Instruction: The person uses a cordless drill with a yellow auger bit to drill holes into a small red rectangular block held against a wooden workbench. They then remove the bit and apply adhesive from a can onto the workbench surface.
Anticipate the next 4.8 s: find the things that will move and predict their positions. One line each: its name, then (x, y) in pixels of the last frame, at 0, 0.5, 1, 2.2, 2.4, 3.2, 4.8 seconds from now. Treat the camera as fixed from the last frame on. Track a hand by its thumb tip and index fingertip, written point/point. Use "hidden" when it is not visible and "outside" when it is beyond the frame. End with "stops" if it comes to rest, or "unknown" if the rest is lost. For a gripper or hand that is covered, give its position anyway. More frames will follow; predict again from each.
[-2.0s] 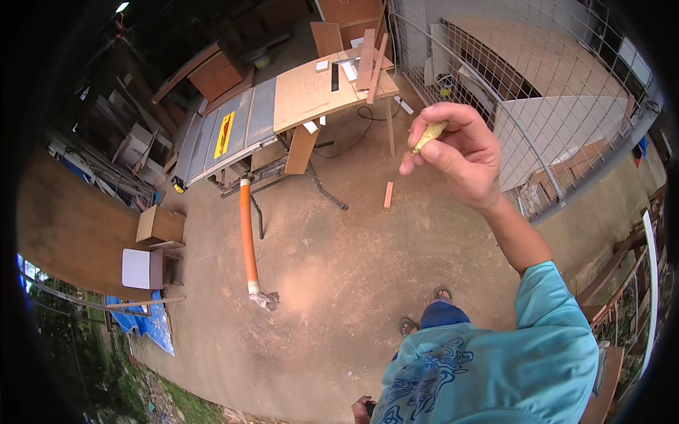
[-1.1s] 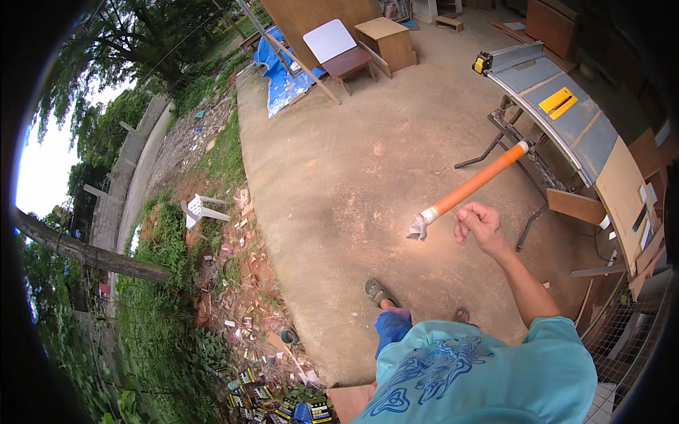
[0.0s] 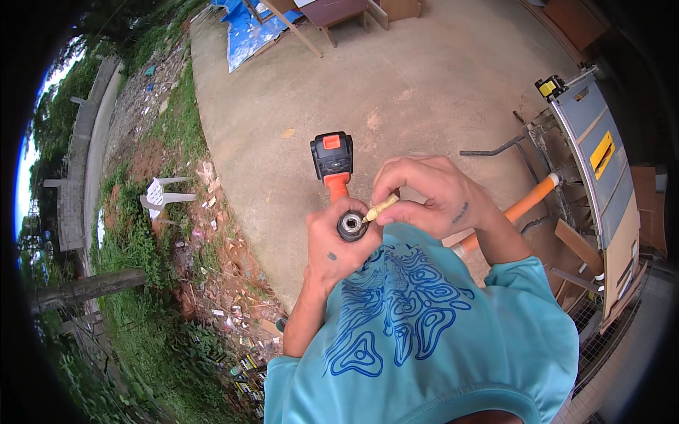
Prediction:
orange and black cordless drill: (338, 189) (440, 67) outside outside outside (580, 14) hidden
yellow-coated drill bit: (381, 207) (447, 29) outside outside outside (583, 6) hidden
left hand: (375, 222)/(366, 214) (473, 77)/(457, 65) (492, 9)/(492, 1) outside outside (581, 3)/(585, 9) unknown
right hand: (382, 211)/(369, 198) (451, 29)/(439, 17) outside (539, 10)/outside (529, 6)/outside (578, 18)/(576, 13) (623, 61)/(627, 61)

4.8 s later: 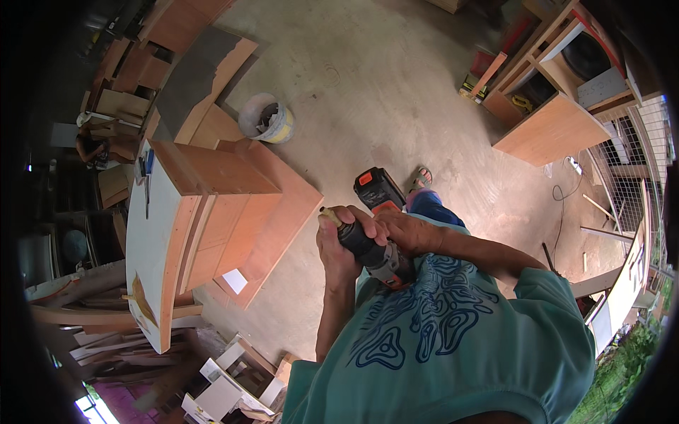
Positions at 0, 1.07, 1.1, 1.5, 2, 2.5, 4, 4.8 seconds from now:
orange and black cordless drill: (382, 246) (306, 23) (302, 21) outside outside outside outside outside
yellow-coated drill bit: (330, 215) outside outside outside outside outside outside outside
left hand: (315, 217)/(348, 217) (265, 1)/(283, 3) outside/(281, 1) outside outside outside outside outside
right hand: (388, 247)/(374, 232) (320, 49)/(308, 36) (316, 47)/(305, 35) (307, 18)/(294, 2) outside outside outside outside

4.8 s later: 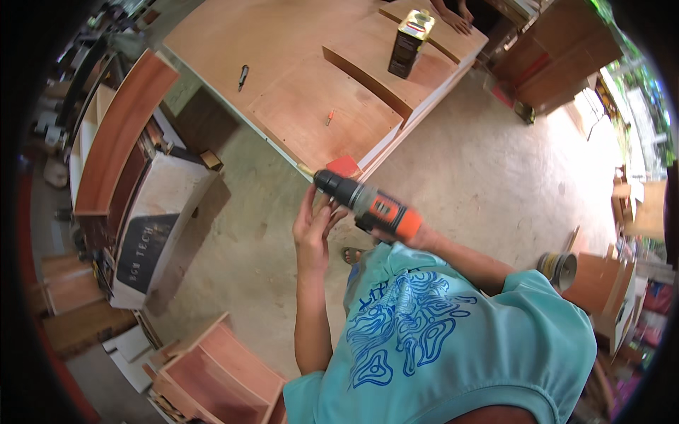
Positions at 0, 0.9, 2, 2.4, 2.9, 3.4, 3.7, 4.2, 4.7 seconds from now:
orange and black cordless drill: (380, 212) (412, 258) (348, 235) (348, 232) (352, 234) (357, 228) (357, 228) (351, 229) (350, 228)
yellow-coated drill bit: (306, 170) (419, 210) (348, 184) (345, 182) (356, 184) (349, 175) (347, 174) (337, 178) (334, 180)
flat red rectangular scraper: (343, 166) (345, 175) (329, 177) (329, 178) (327, 167) (333, 169) (337, 165) (336, 168) (336, 172)
left hand: (326, 207)/(318, 185) (339, 181)/(338, 166) (326, 172)/(328, 172) (325, 171)/(328, 172) (322, 162)/(325, 166) (328, 163)/(330, 167) (332, 160)/(333, 163) (332, 162)/(332, 167) (331, 165)/(331, 169)
right hand: (376, 234)/(371, 206) (413, 259)/(412, 252) (350, 230)/(347, 226) (349, 227)/(346, 224) (353, 232)/(350, 227) (355, 224)/(353, 219) (364, 224)/(356, 219) (349, 223)/(348, 221) (347, 221)/(345, 222)

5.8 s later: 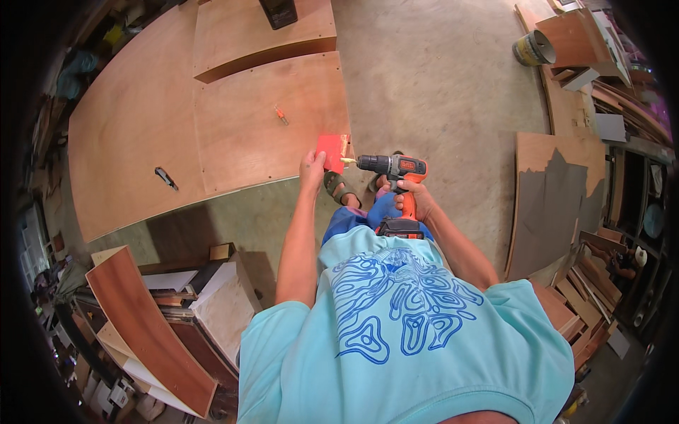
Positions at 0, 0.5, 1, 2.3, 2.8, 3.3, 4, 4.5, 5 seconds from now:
orange and black cordless drill: (404, 181) (397, 177) (402, 177) (405, 169) (398, 170) (404, 171) (402, 169) (407, 169) (413, 168)
yellow-coated drill bit: (348, 160) (342, 157) (349, 153) (345, 146) (334, 157) (341, 152) (339, 148) (355, 139) (359, 136)
flat red rectangular scraper: (332, 153) (331, 160) (333, 162) (331, 153) (326, 138) (322, 147) (320, 152) (330, 155) (320, 149)
left hand: (322, 151)/(326, 150) (321, 156)/(324, 155) (324, 158)/(325, 156) (321, 150)/(323, 147) (313, 139)/(317, 139) (310, 145)/(315, 144) (309, 151)/(313, 147) (316, 154)/(319, 150) (305, 151)/(308, 147)
right hand: (399, 183)/(393, 181) (390, 178)/(386, 178) (395, 176)/(391, 178) (397, 174)/(391, 173) (394, 176)/(387, 173) (397, 176)/(390, 174) (396, 174)/(390, 171) (401, 172)/(394, 174) (412, 174)/(401, 171)

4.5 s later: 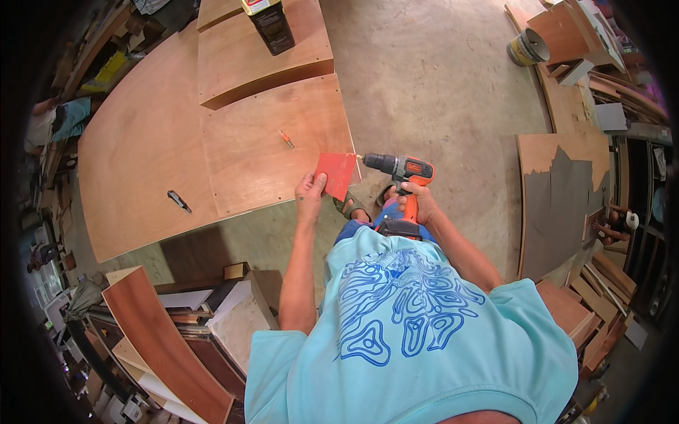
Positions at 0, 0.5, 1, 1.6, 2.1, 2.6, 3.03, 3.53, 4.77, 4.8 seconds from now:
orange and black cordless drill: (410, 182) (416, 181) (410, 178) (412, 179) (431, 188) (421, 180) (416, 182) stops
yellow-coated drill bit: (359, 157) (362, 154) (346, 167) (346, 173) (385, 153) (357, 165) (350, 169) (346, 176) stops
flat red rectangular scraper: (335, 174) (325, 169) (317, 163) (308, 155) (306, 167) (319, 153) (326, 157) (321, 153) (327, 157) (328, 158)
left hand: (322, 174)/(325, 170) (312, 171)/(314, 168) (309, 149)/(310, 154) (299, 140)/(300, 146) (296, 173)/(294, 166) (302, 147)/(301, 144) (310, 140)/(309, 147) (294, 143)/(300, 150) (307, 141)/(309, 149) (307, 143)/(309, 151)
right hand: (404, 186)/(398, 188) (415, 187)/(404, 185) (407, 186)/(396, 183) (410, 189)/(398, 185) (432, 194)/(419, 186) (419, 192)/(405, 184) (414, 194)/(403, 187) (410, 198)/(399, 192) stops

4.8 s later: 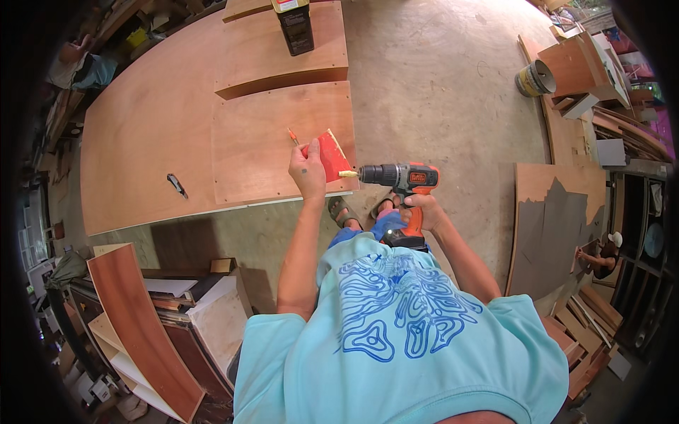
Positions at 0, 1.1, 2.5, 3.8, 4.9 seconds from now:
yellow-coated drill bit: (347, 173) (361, 164) (344, 176) (336, 174) (342, 160)
flat red rectangular scraper: (331, 156) (335, 168) (324, 161) (312, 159) (329, 184)
left hand: (313, 139)/(314, 147) (320, 146)/(318, 155) (312, 139)/(315, 149) (300, 135)/(300, 146) (320, 154)/(320, 162)
right hand: (408, 200)/(399, 198) (416, 199)/(406, 193) (405, 197)/(395, 189) stops

